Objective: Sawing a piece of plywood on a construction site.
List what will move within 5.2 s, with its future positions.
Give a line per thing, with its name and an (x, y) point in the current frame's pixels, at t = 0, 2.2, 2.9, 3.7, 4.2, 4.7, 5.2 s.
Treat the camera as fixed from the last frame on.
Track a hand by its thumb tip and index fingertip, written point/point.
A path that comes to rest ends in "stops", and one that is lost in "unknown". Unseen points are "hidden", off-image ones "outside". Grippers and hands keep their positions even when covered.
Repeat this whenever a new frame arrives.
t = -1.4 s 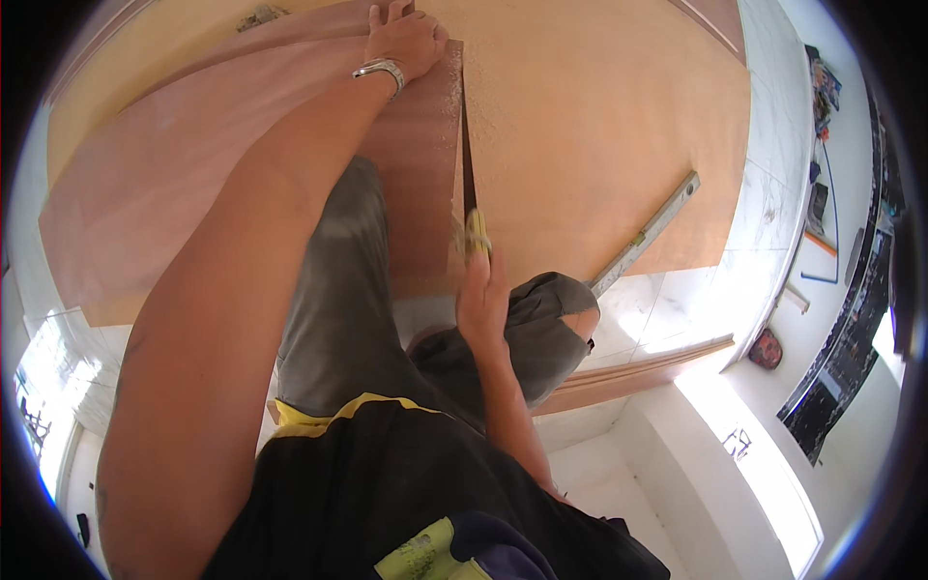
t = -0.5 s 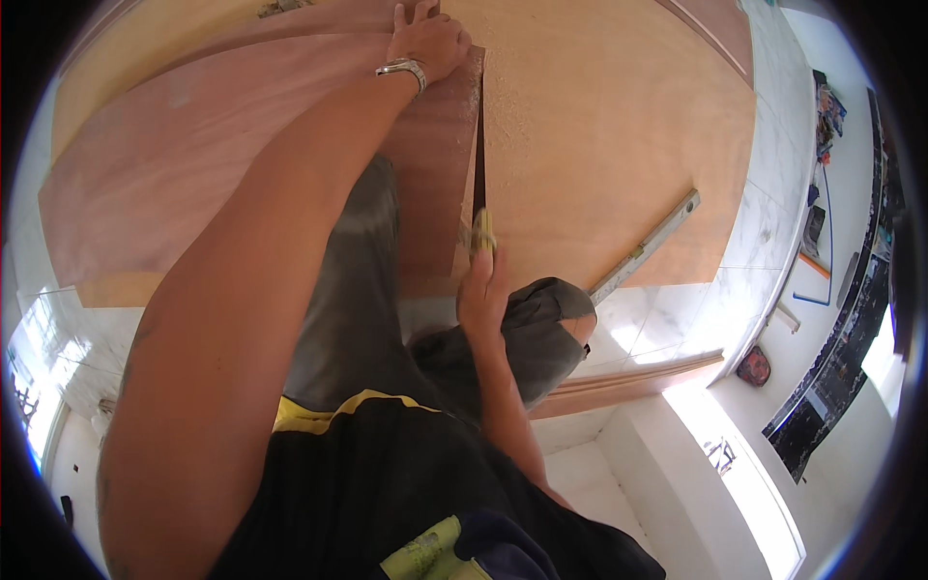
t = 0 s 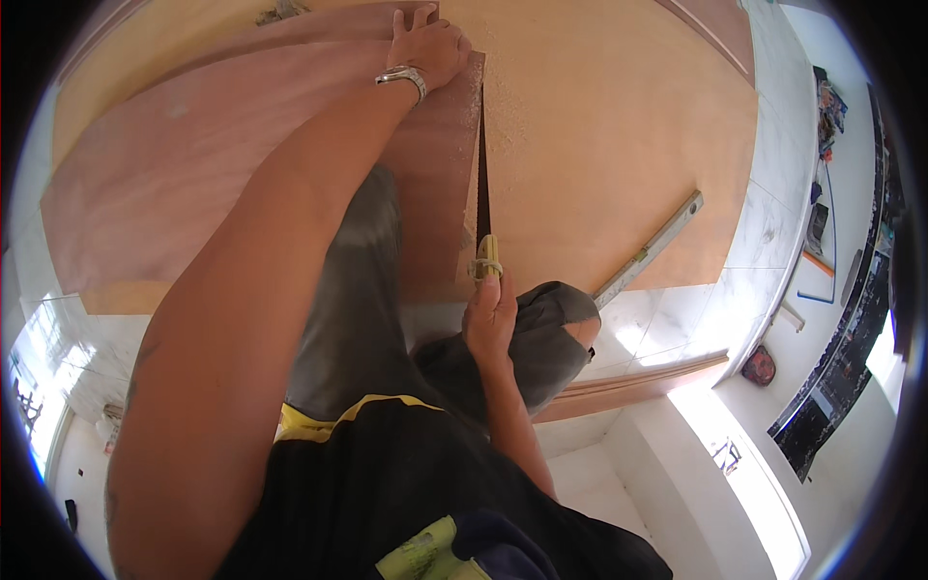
hand saw with yellow handle: (486, 229) (487, 155) (485, 162) (486, 113) (472, 193) (483, 141) (478, 133)
left hand: (462, 41)/(449, 40) (465, 39)/(452, 37) (263, 245)/(258, 214) (278, 214)/(277, 187) (387, 93)/(398, 30) (388, 106)/(408, 22) (392, 109)/(410, 24)
right hand: (494, 257)/(483, 245) (492, 175)/(488, 175) (486, 200)/(481, 192) (491, 143)/(485, 147) (476, 234)/(469, 225) (486, 178)/(476, 178) (480, 173)/(477, 164)

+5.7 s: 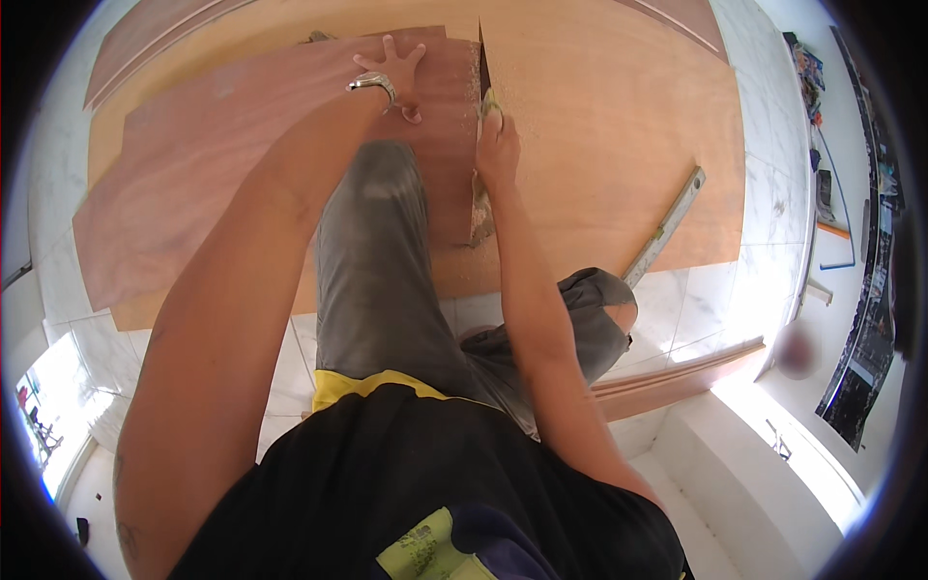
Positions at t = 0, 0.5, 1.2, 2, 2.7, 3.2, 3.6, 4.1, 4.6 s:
hand saw with yellow handle: (489, 90) (488, 153) (484, 81) (486, 95) (485, 71) (484, 69) (484, 113) (483, 83) (483, 66)
right hand: (494, 119)/(494, 125) (496, 177)/(489, 179) (490, 107)/(491, 113) (483, 129)/(486, 131) (487, 98)/(486, 105) (487, 96)/(487, 104) (484, 146)/(486, 145) (478, 111)/(478, 122) (482, 91)/(483, 99)

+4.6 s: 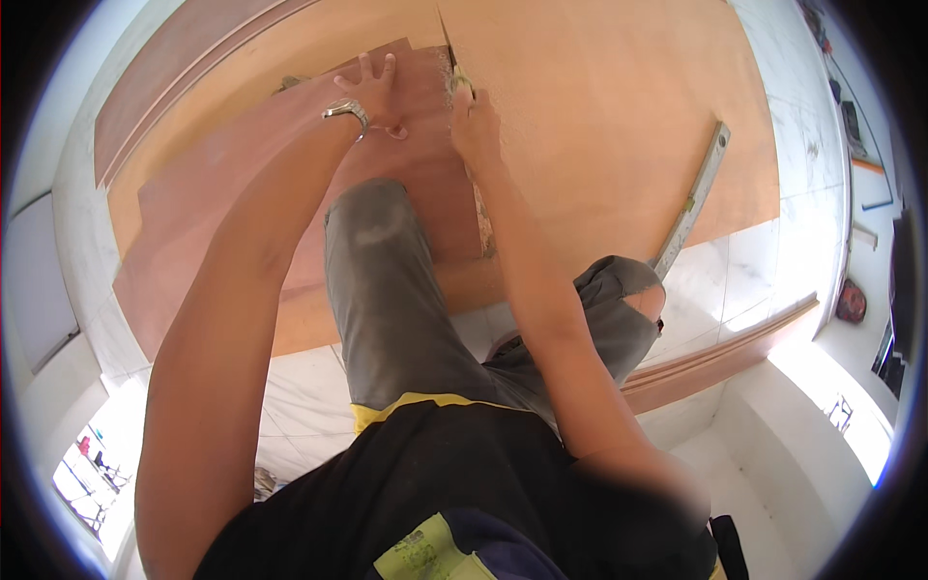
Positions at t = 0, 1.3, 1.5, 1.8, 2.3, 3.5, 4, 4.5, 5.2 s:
hand saw with yellow handle: (455, 68) (480, 134) (464, 87) (470, 109) (458, 82) (478, 184) (472, 155) (470, 121) (498, 187)
left hand: (401, 133)/(389, 58) (405, 128)/(397, 54) (402, 129)/(395, 56) (406, 136)/(394, 56) (402, 135)/(391, 59) (395, 134)/(387, 57) (398, 134)/(389, 56) (404, 137)/(390, 57) (433, 77)/(430, 36)
right hand: (461, 96)/(468, 102) (493, 168)/(492, 176) (476, 117)/(479, 124) (482, 139)/(484, 145) (467, 121)/(473, 128) (483, 217)/(484, 214) (476, 192)/(481, 188) (478, 155)/(483, 155) (507, 230)/(501, 229)

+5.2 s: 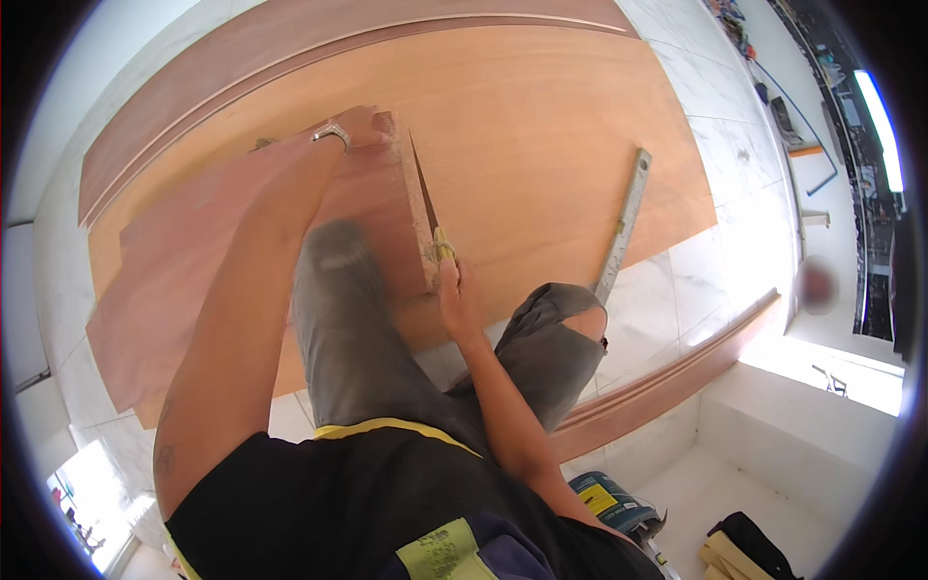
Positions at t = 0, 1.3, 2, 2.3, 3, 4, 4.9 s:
hand saw with yellow handle: (436, 226) (458, 252) (413, 214) (413, 207) (399, 162) (397, 189) (421, 227)
left hand: (383, 143)/(380, 108) (293, 37)/(295, 33) (364, 180)/(350, 121) (359, 178)/(350, 116) (363, 132)/(349, 112) (347, 127)/(335, 111) unknown
right hand: (446, 261)/(443, 264) (468, 285)/(461, 296) (423, 245)/(424, 249) (426, 241)/(423, 245) (407, 191)/(411, 199) (400, 219)/(406, 214) (429, 249)/(429, 250)

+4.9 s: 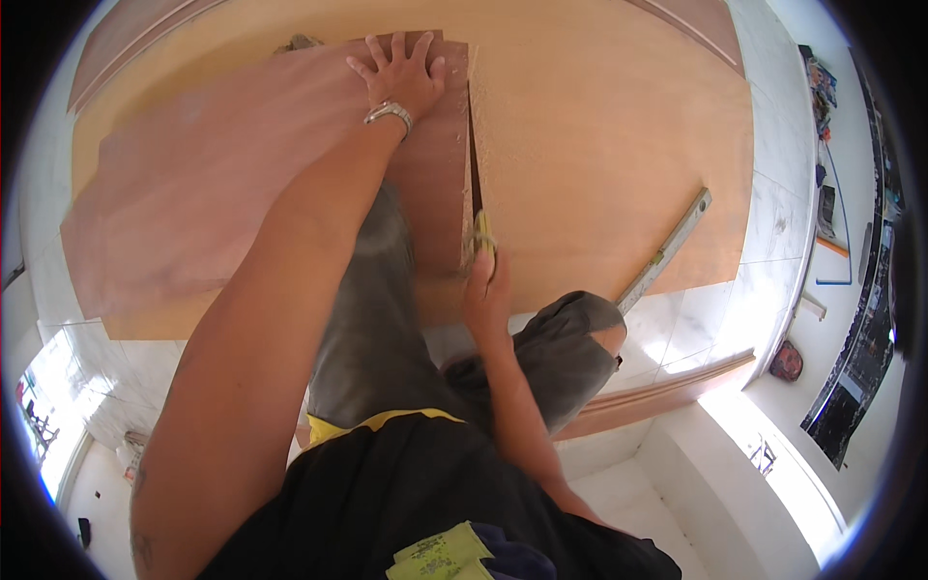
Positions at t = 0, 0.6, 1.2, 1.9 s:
hand saw with yellow handle: (478, 207) (473, 100) (473, 140) (469, 138)
right hand: (482, 241)/(477, 234) (470, 142)/(478, 145) (474, 158)/(477, 164) (465, 178)/(470, 181)

